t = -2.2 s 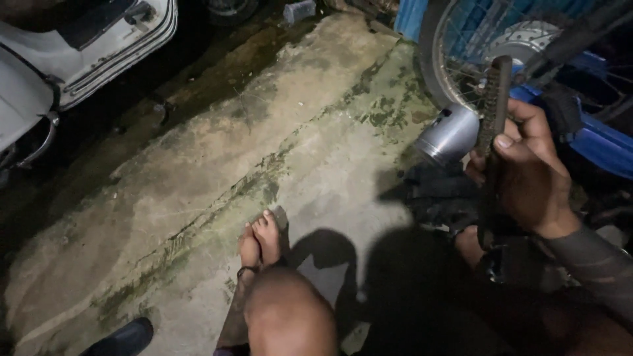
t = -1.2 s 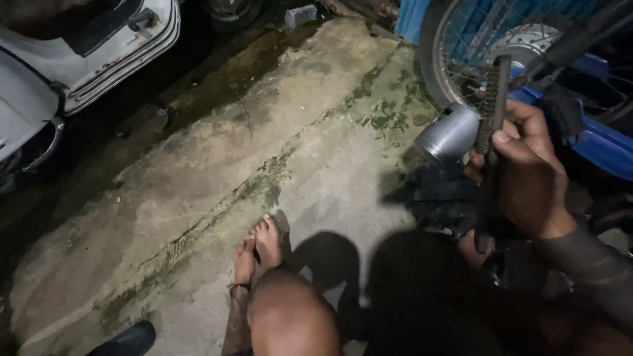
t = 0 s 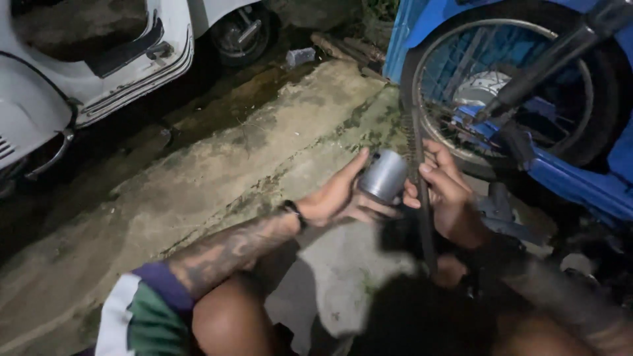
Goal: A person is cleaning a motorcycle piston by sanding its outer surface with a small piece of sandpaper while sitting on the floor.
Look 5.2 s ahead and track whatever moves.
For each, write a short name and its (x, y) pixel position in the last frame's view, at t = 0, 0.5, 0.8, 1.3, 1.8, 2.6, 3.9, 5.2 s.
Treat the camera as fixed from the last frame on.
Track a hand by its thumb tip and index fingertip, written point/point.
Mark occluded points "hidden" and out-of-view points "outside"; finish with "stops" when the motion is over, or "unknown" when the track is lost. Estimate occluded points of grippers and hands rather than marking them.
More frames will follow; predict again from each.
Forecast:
silver metal piston: (383, 177) (363, 199) (355, 196) (344, 192) (350, 186) (351, 183) (353, 185) (361, 187)
long dark wire brush: (422, 190) (431, 211) (413, 205) (383, 185) (393, 155) (389, 167) (405, 153) (397, 172)
left hand: (359, 145)/(386, 171) (353, 170)/(382, 195) (346, 168)/(367, 182) (338, 162)/(353, 175) (339, 154)/(361, 169) (344, 154)/(366, 167) (344, 153)/(365, 168) (349, 161)/(364, 172)
right hand: (426, 164)/(420, 140) (396, 212)/(387, 178) (379, 212)/(370, 197) (366, 194)/(341, 175) (378, 188)/(353, 164) (379, 189)/(350, 175) (385, 192)/(365, 164) (382, 207)/(360, 186)

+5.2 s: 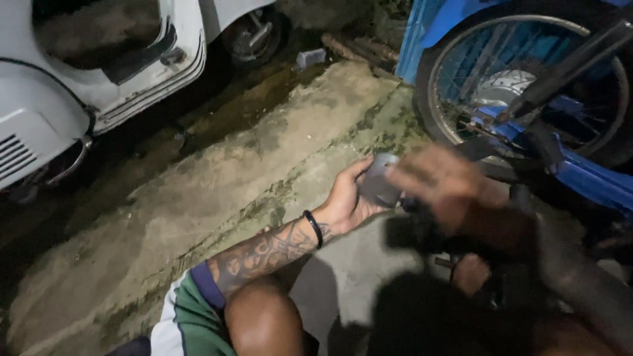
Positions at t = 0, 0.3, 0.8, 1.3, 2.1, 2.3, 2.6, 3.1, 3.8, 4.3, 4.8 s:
long dark wire brush: (425, 166) (431, 160) (426, 163) (418, 175) (439, 144) (411, 176) (414, 169) (444, 141) (424, 168) (420, 161) (404, 186)
right hand: (408, 203)/(384, 180) (412, 193)/(389, 171) (416, 194)/(389, 178) (395, 203)/(377, 189) (415, 174)/(388, 159) (389, 206)/(373, 196) (387, 206)/(370, 195) (419, 170)/(401, 156) (389, 207)/(377, 181) (403, 192)/(382, 175) (386, 208)/(370, 200)

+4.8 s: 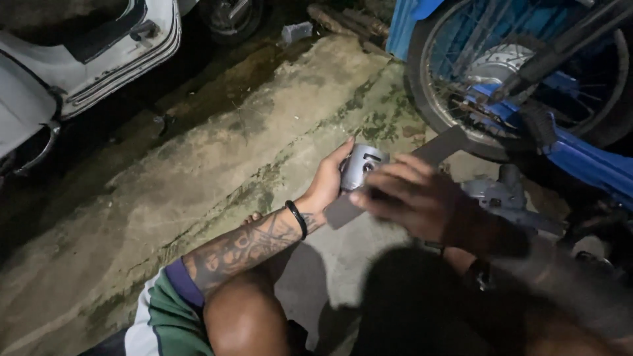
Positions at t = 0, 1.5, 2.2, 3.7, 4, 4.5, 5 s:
long dark wire brush: (396, 177) (424, 146) (401, 171) (431, 155) (432, 156) (439, 146) (434, 144)
left hand: (352, 139)/(367, 151) (339, 128)/(366, 146) (340, 136)/(359, 150) (345, 140)/(365, 147) (346, 145)/(363, 142) stops
right hand: (377, 200)/(360, 192) (403, 177)/(383, 147) (383, 192)/(364, 182) (403, 173)/(375, 160) (396, 169)/(378, 159) (417, 163)/(386, 147) (409, 169)/(381, 155)

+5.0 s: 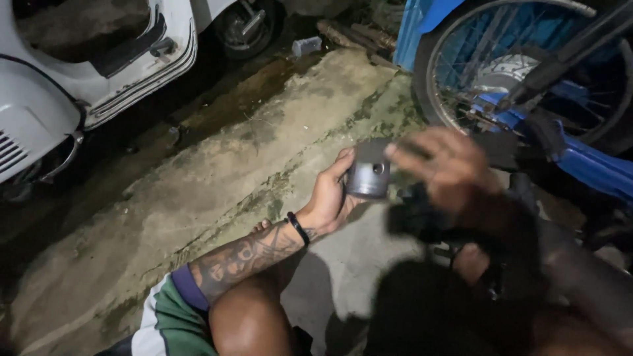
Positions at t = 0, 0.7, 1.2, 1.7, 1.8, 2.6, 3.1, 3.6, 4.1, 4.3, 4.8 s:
silver metal piston: (369, 173) (370, 177) (369, 160) (388, 167) (385, 166) (381, 162) (382, 159) (388, 165) (389, 174) (387, 176) (389, 170)
long dark wire brush: (437, 150) (470, 128) (490, 121) (484, 134) (474, 155) (444, 181) (449, 171) (445, 202) (470, 171) (455, 191) (445, 199)
left hand: (352, 154)/(364, 151) (355, 151)/(372, 141) (347, 144)/(377, 140) (387, 194)/(383, 132) (387, 193)/(379, 129) (392, 198)/(371, 120) (389, 196)/(370, 120) (396, 206)/(385, 127) (394, 206)/(386, 134) (391, 208)/(390, 137) (385, 215)/(387, 143)
right hand: (413, 175)/(385, 162) (455, 137)/(435, 112) (498, 122)/(496, 74) (484, 144)/(478, 92) (469, 157)/(464, 108) (435, 193)/(417, 151) (436, 177)/(415, 138) (411, 203)/(390, 180) (438, 178)/(420, 151) (423, 199)/(402, 171) (422, 185)/(415, 184)

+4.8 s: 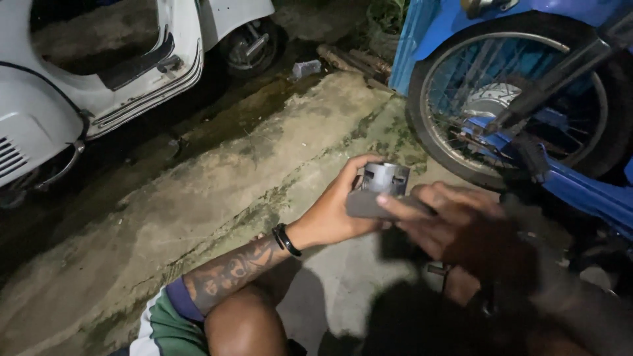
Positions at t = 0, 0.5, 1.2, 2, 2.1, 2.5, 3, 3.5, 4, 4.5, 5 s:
silver metal piston: (384, 184) (381, 185) (377, 181) (372, 185) (371, 178) (370, 179) (377, 184) (376, 192) (375, 196) (375, 192) (376, 202)
long dark wire brush: (435, 212) (457, 185) (432, 210) (447, 193) (431, 209) (451, 186) (431, 207) (434, 206) (450, 185) (435, 212) (457, 188)
left hand: (380, 226)/(382, 159) (381, 221)/(377, 157) (381, 223)/(368, 158) (382, 217)/(370, 147) (379, 218)/(366, 146) (378, 214)/(362, 144) (375, 215)/(373, 153) (373, 220)/(377, 160) (373, 222)/(377, 165) (373, 222)/(377, 161) (372, 223)/(380, 169)
right hand: (414, 198)/(407, 197) (426, 194)/(418, 184) (408, 211)/(391, 193) (412, 200)/(395, 175) (406, 215)/(390, 196) (420, 189)/(416, 187) (412, 214)/(398, 195) (415, 213)/(394, 190) (424, 203)/(417, 212) (409, 222)/(388, 205) (430, 203)/(414, 181)

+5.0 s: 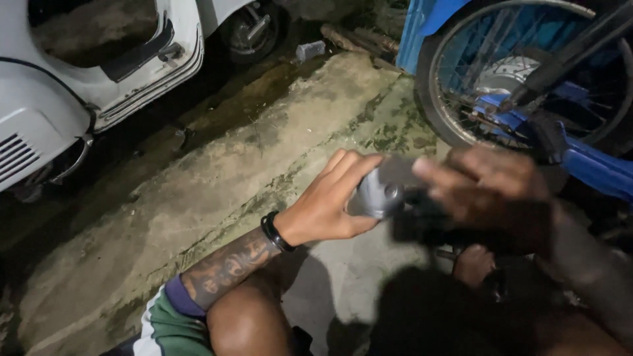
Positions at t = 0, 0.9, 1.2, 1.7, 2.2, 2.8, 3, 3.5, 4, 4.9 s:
silver metal piston: (380, 191) (380, 191) (379, 196) (367, 213) (351, 197) (346, 157) (354, 151) (369, 140) (354, 122) (354, 130)
long dark wire brush: (467, 176) (520, 133) (529, 157) (513, 231) (403, 185) (378, 166) (380, 166) (397, 154) (391, 141) (390, 141)
left hand: (376, 213)/(384, 156) (369, 221)/(384, 167) (363, 228)/(380, 179) (351, 237)/(368, 191) (335, 232)/(361, 179) (343, 196)/(322, 124) (341, 129)/(348, 125) (351, 121)/(372, 124) (339, 104)/(351, 107) (350, 112)/(357, 106)
right hand: (438, 191)/(421, 168) (506, 126)/(502, 100) (516, 152)/(512, 105) (496, 244)/(480, 197) (368, 185)/(375, 140) (373, 143)/(355, 123) (381, 129)/(364, 132) (388, 128)/(389, 115) (392, 112)/(384, 102) (380, 134)/(383, 109)

